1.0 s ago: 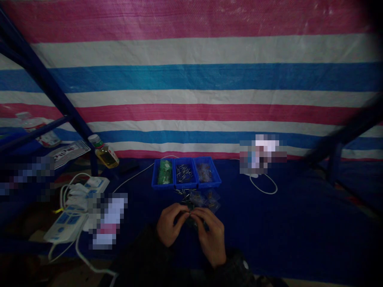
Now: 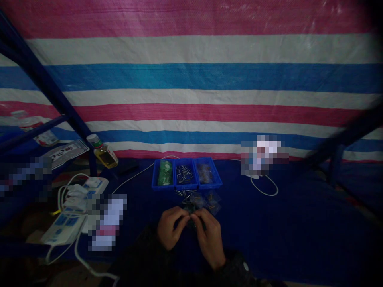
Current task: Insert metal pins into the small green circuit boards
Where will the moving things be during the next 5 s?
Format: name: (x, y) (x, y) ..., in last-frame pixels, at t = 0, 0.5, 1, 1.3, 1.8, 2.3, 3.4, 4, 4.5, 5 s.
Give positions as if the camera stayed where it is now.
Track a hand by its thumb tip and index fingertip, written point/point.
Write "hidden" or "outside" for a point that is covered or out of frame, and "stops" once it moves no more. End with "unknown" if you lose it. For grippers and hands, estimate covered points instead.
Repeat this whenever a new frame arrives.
left hand: (189, 217)/(189, 225) (187, 216)/(188, 224) (187, 216)/(188, 223) (186, 215)/(188, 221) (186, 215)/(188, 220) (185, 214)/(187, 219) (184, 212)/(186, 217) (189, 218)/(191, 222) (186, 213)/(188, 216) (186, 215)/(188, 219)

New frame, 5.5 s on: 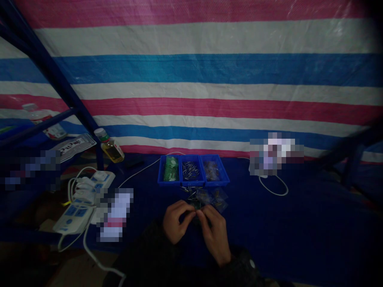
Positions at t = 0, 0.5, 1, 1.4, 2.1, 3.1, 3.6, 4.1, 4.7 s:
left hand: (196, 212)/(197, 215) (191, 207)/(193, 211) (190, 207)/(191, 213) (191, 206)/(191, 215) (194, 210)/(193, 219) (194, 210)/(195, 215) (194, 210)/(195, 216) (195, 213)/(194, 222) (194, 211)/(195, 218)
right hand: (199, 211)/(199, 223) (202, 211)/(196, 213) (200, 211)/(195, 214) (200, 211)/(195, 214) (203, 212)/(196, 213) (200, 211)/(195, 214) (200, 211)/(195, 213) (200, 212)/(198, 221) (201, 212)/(197, 217)

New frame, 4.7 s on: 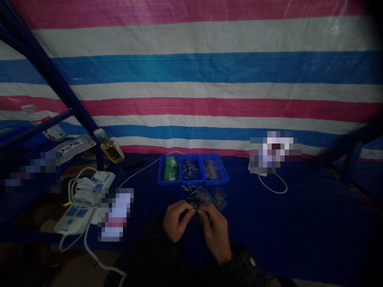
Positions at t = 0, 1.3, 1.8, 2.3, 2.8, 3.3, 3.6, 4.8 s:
thin metal pin: hidden hidden hidden (189, 192) (188, 191) (196, 206) (194, 206) (197, 210)
left hand: (194, 210)/(195, 217) (184, 193)/(185, 188) (184, 192)/(186, 189) (186, 193)/(187, 192) (185, 192)/(186, 194) (195, 211)/(195, 218) (193, 207)/(193, 214) (195, 211)/(196, 217)
right hand: (201, 211)/(197, 215) (216, 202)/(213, 202) (215, 202)/(211, 203) (214, 204)/(210, 205) (214, 204)/(211, 205) (203, 211)/(197, 210) stops

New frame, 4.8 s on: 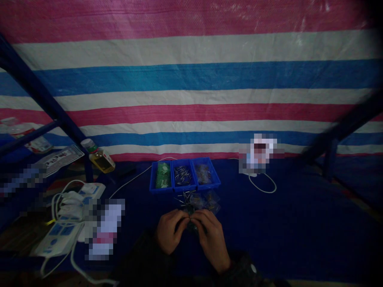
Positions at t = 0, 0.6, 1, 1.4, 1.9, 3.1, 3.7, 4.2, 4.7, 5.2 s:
left hand: (188, 218)/(189, 225) (188, 219)/(189, 227) (189, 220)/(190, 226) (189, 220)/(190, 225) (189, 219)/(190, 224) (188, 221)/(190, 226) (189, 222)/(191, 225) (188, 218)/(189, 223) (188, 218)/(190, 221) (183, 200)/(184, 199)
right hand: (196, 219)/(189, 220) (196, 220)/(189, 220) (196, 217)/(194, 225) (197, 221)/(193, 223) (200, 221)/(194, 221) (198, 221)/(193, 222) (198, 221)/(193, 224) (200, 219)/(194, 220) (204, 217)/(199, 222) (214, 215)/(210, 219)

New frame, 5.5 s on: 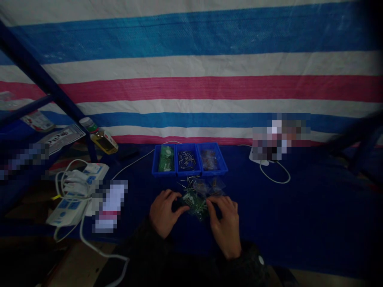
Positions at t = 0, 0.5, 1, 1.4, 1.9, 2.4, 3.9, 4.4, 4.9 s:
clear bag of green circuit boards: (193, 202) (189, 205) (190, 200) (186, 205) (187, 205) (187, 202) (190, 203) (190, 208) (190, 204)
left hand: (187, 207)/(183, 198) (183, 203)/(182, 205) (189, 202)/(185, 207) (190, 205)/(186, 210) (187, 205)/(181, 211) (183, 199)/(184, 202) (182, 200)/(190, 202) (186, 202)/(189, 202) (186, 201)/(185, 202)
right hand: (208, 202)/(205, 203) (196, 207)/(196, 197) (197, 206)/(199, 199) (196, 208)/(192, 209) (196, 207)/(189, 211) (196, 209)/(190, 207) (201, 207)/(196, 202) (199, 208)/(193, 207) (200, 205)/(202, 198)

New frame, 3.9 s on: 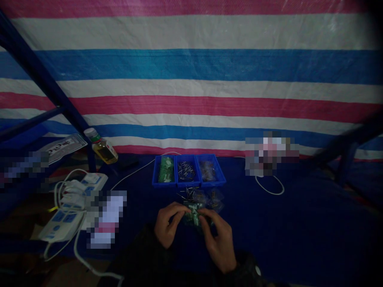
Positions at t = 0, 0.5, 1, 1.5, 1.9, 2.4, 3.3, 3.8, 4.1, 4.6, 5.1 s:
clear bag of green circuit boards: (193, 214) (194, 219) (194, 214) (194, 215) (194, 213) (196, 213) (196, 210) (194, 215) (194, 212) (194, 213) (186, 206)
left hand: (185, 211)/(192, 214) (188, 214)/(191, 213) (188, 213)/(187, 214) (187, 211)/(191, 209) (188, 212)/(186, 211) (185, 210)/(192, 210) (184, 209)/(190, 209) (187, 213)/(187, 214) (184, 209)/(188, 213) (186, 210)/(188, 210) (177, 202)/(176, 199)
right hand: (203, 219)/(197, 214) (201, 220)/(194, 219) (202, 217)/(203, 210) (206, 218)/(198, 211) (202, 217)/(198, 216) (205, 217)/(202, 213) (206, 217)/(200, 212) (204, 217)/(199, 218) (203, 217)/(204, 211) (205, 218)/(198, 212) (204, 217)/(201, 225)

